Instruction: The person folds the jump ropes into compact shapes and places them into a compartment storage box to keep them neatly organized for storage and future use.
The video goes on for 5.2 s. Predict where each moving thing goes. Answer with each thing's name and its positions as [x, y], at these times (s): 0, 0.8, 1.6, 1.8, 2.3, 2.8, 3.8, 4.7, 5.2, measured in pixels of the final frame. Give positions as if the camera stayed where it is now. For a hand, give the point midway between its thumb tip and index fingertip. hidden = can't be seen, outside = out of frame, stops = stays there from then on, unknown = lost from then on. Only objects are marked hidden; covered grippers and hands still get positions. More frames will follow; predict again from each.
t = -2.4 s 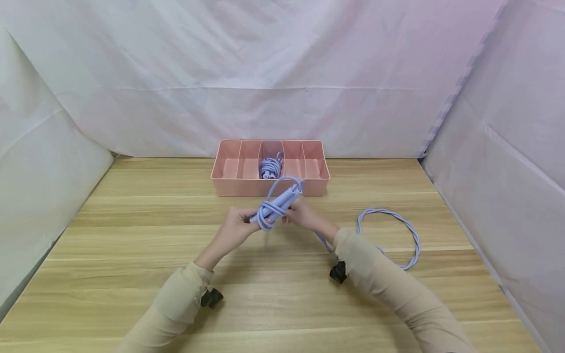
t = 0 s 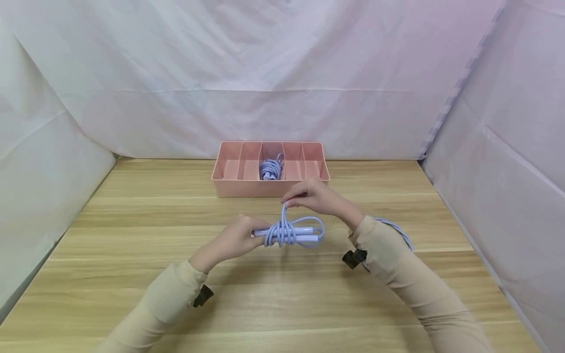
light blue jump rope: [282, 233] [275, 209] [242, 185] [234, 183] [257, 201] [278, 228] [276, 201] [261, 201] [271, 215]
left hand: [274, 238] [269, 214] [233, 190] [226, 189] [245, 207] [268, 230] [267, 206] [251, 207] [263, 222]

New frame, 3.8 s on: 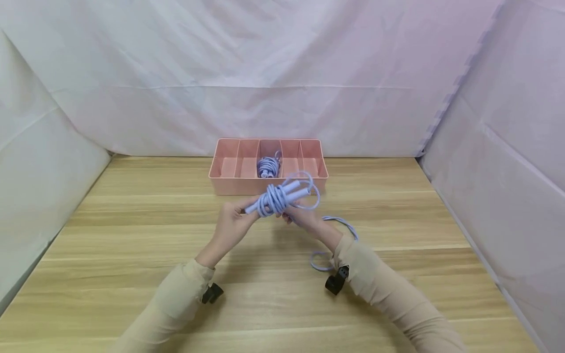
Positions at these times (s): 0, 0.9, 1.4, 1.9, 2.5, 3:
light blue jump rope: [275, 199] [258, 199] [269, 213] [268, 217] [264, 211] hidden
left hand: [265, 205] [249, 206] [261, 220] [261, 226] [256, 219] unknown
right hand: [280, 211] [282, 209] [275, 210] [267, 210] [269, 202] unknown

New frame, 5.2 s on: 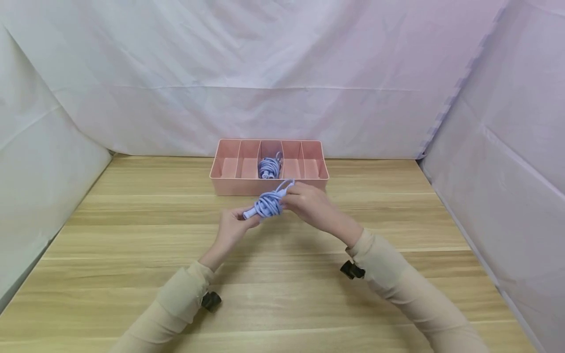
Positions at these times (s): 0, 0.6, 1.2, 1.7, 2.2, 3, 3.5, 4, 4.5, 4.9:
light blue jump rope: [268, 204] [277, 223] [279, 216] [258, 186] [259, 195] [266, 222] [268, 217] [271, 217] [270, 215] [271, 211]
left hand: [258, 213] [268, 228] [266, 225] [246, 203] [247, 211] [256, 229] [259, 225] stops
right hand: [281, 207] [279, 213] [277, 197] [279, 212] [289, 217] [277, 212] [283, 212] [286, 204] [291, 205] [290, 217]

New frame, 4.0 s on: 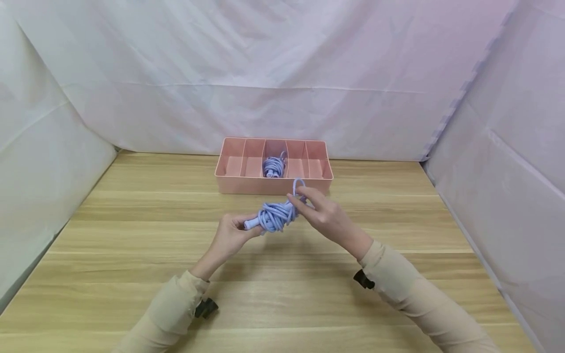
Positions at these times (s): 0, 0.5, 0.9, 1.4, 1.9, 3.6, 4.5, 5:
left hand: [264, 224] [265, 224] [263, 222] [260, 221] [262, 222] [256, 215] [254, 218] [251, 214]
right hand: [292, 203] [297, 204] [295, 216] [296, 212] [296, 205] [289, 194] [285, 193] [285, 198]

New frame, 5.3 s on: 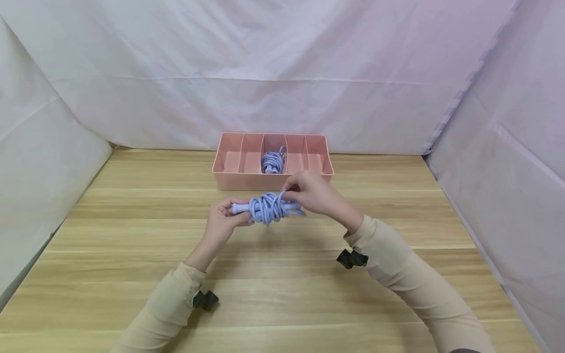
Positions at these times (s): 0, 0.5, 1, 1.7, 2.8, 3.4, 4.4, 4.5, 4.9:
light blue jump rope: [268, 208] [267, 207] [270, 211] [270, 212] [270, 204] [265, 187] [277, 185] [277, 185] [288, 172]
left hand: [248, 211] [246, 208] [250, 211] [251, 208] [250, 208] [247, 192] [261, 202] [264, 202] [276, 188]
right hand: [282, 198] [282, 198] [283, 207] [281, 207] [290, 205] [278, 196] [287, 192] [288, 191] [292, 177]

